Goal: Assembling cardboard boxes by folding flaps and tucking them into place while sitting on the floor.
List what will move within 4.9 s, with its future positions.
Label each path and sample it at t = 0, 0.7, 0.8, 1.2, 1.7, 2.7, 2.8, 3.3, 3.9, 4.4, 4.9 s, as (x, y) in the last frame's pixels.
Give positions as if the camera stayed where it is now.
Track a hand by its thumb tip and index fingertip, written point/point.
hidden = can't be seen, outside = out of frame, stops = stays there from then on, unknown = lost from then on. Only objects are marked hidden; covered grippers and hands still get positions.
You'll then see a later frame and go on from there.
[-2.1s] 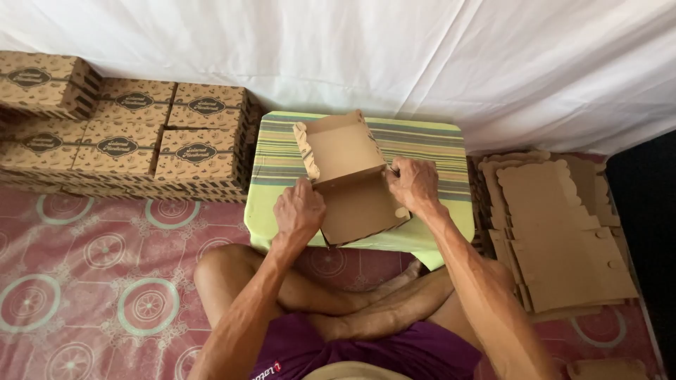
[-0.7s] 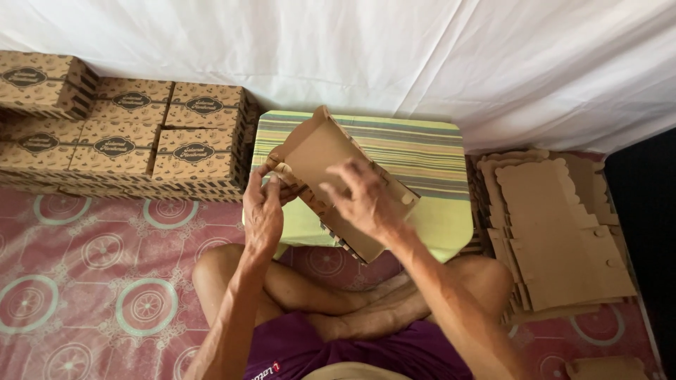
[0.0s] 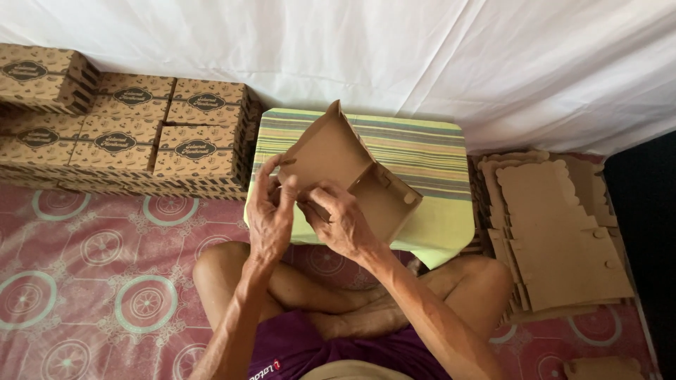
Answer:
brown printed cardboard box: (346, 179) (342, 184) (341, 185) (346, 187) (347, 190) (350, 190) (347, 188) (357, 184) stops
left hand: (287, 175)/(278, 153) (285, 186)/(275, 160) (281, 187)/(272, 158) (282, 188)/(290, 169) (299, 181)/(290, 162) (289, 184)/(283, 163) (290, 183)/(283, 161) (301, 188)/(281, 163) (300, 193)/(283, 166) (288, 187)/(289, 185) (288, 186)/(290, 189)
right hand: (302, 208)/(298, 200) (349, 131)/(348, 105) (360, 127)/(351, 106) (366, 126)/(340, 97) (354, 129)/(342, 115) (361, 128)/(361, 105) (353, 139)/(352, 118) (293, 173)/(300, 174) (296, 171)/(298, 177) (297, 180)/(298, 181) (298, 179)/(298, 182)

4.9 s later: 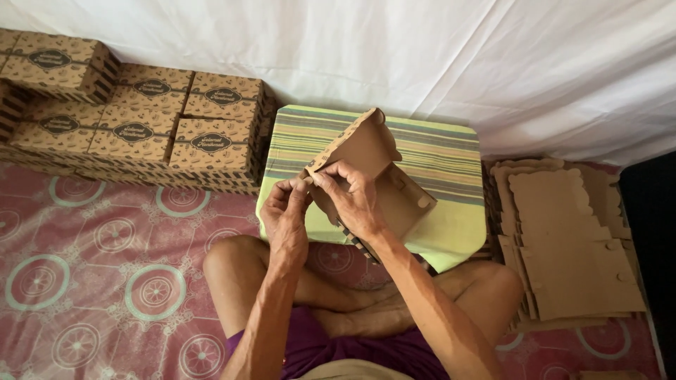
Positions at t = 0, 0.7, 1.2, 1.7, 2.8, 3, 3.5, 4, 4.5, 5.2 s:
right hand: (312, 176)/(311, 179) (314, 174)/(314, 178) (313, 172)/(316, 177) (313, 175)/(313, 175) (318, 178)/(317, 172) (319, 185)/(315, 177) (317, 183)/(313, 178) (310, 193)/(311, 188) (309, 186)/(315, 185) (315, 188)/(320, 189)

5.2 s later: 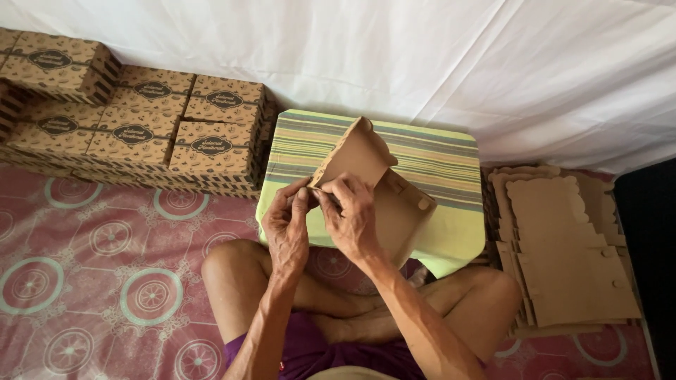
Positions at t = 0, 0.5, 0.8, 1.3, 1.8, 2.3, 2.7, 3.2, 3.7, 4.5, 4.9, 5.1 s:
brown printed cardboard box: (375, 187) (375, 187) (376, 188) (375, 188) (376, 188) (372, 186) (368, 194) (360, 195) (341, 192) stops
left hand: (300, 193)/(306, 178) (303, 191)/(308, 177) (302, 192)/(307, 178) (300, 192)/(307, 180) (300, 192)/(309, 182) (330, 219)/(322, 195) (337, 218)/(324, 197) (331, 200)/(317, 182) (308, 159)/(308, 140) (365, 171)/(360, 152) (411, 164)/(399, 162) (408, 164)/(399, 166)
right hand: (315, 192)/(320, 194) (312, 195)/(319, 193) (313, 194)/(321, 193) (310, 193)/(321, 196) (312, 193)/(319, 195) (331, 195)/(330, 188) (433, 191)/(437, 191) (426, 223)/(420, 224) (391, 225)/(389, 227) (395, 168)/(402, 159) (397, 176)/(401, 167) (397, 179)/(402, 169)

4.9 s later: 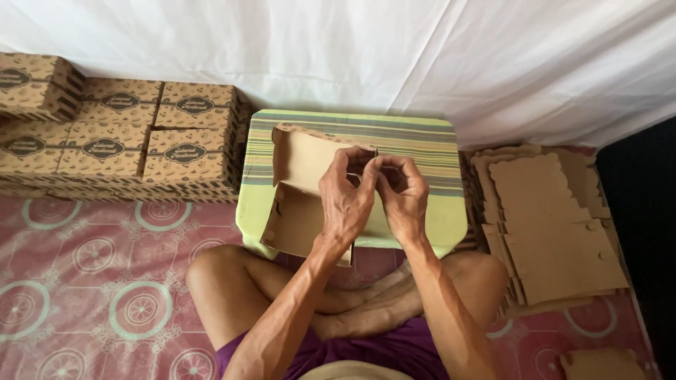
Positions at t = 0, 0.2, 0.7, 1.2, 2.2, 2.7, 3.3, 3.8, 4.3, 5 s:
left hand: (381, 157)/(371, 156) (379, 158)/(371, 160) (369, 162)/(371, 166) (364, 162)/(365, 169) (363, 167)/(364, 174) (362, 169)/(365, 176) (361, 170)/(362, 177) (360, 169)/(362, 177) (360, 173)/(360, 181) (354, 173)/(358, 177)

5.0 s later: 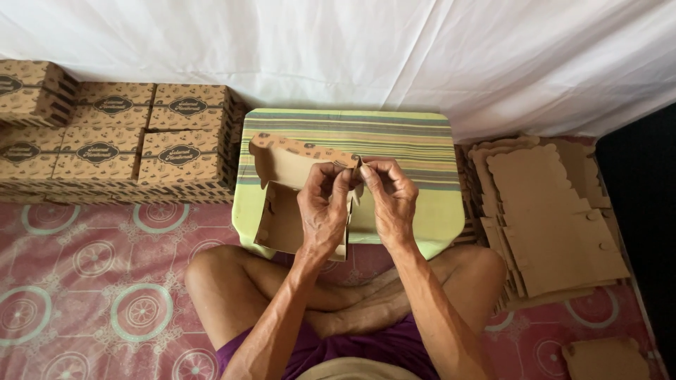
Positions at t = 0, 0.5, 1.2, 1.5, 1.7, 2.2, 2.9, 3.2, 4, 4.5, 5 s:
brown printed cardboard box: (299, 193) (298, 193) (301, 194) (300, 194) (299, 194) (299, 195) (303, 198) (320, 188) (326, 181) stops
left hand: (345, 171)/(349, 175) (349, 173)/(350, 178) (346, 172)/(348, 176) (344, 171)/(345, 176) (342, 169)/(342, 173) (350, 169)/(341, 166) (330, 187)/(334, 187) (249, 169)/(247, 161) (269, 152)/(268, 138) (270, 154)/(270, 144) (273, 154)/(272, 145)
right hand: (361, 167)/(359, 168) (362, 168)/(359, 170) (361, 171)/(358, 170) (364, 180)/(359, 169) (359, 191)/(357, 168) (359, 191)/(359, 167) (357, 162)/(353, 171) (374, 144)/(368, 148) (374, 140)/(372, 140) (378, 138)/(374, 146) (383, 144)/(384, 158)

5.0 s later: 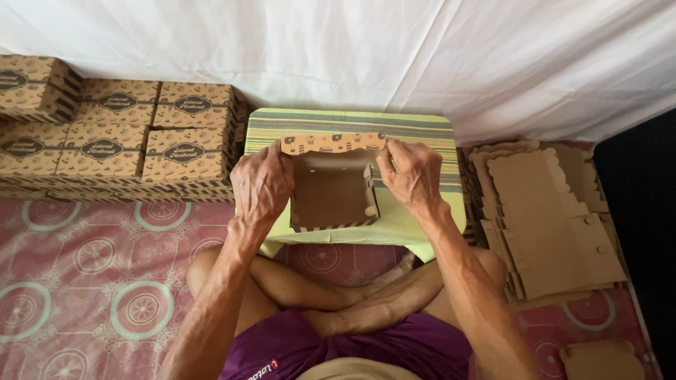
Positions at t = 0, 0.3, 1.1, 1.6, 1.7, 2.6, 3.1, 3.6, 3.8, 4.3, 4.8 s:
brown printed cardboard box: (333, 180) (333, 186) (333, 195) stops
left hand: (281, 151)/(280, 143) (280, 159)/(280, 147) (287, 189)/(306, 160) (292, 225)/(308, 206) (291, 228)/(307, 209) (288, 234)/(297, 213) (292, 235)/(290, 207) (294, 235)/(300, 213) (294, 236)/(299, 214) (293, 234)/(277, 203) (296, 238)/(282, 222)
right hand: (388, 144)/(389, 158) (387, 156)/(391, 166) (387, 183)/(374, 164) (384, 215)/(369, 198) (385, 217)/(370, 200) (382, 226)/(368, 209) (381, 227)/(367, 211) (382, 229)/(367, 213) (382, 229)/(366, 214) (383, 228)/(370, 213) (384, 227)/(369, 218)

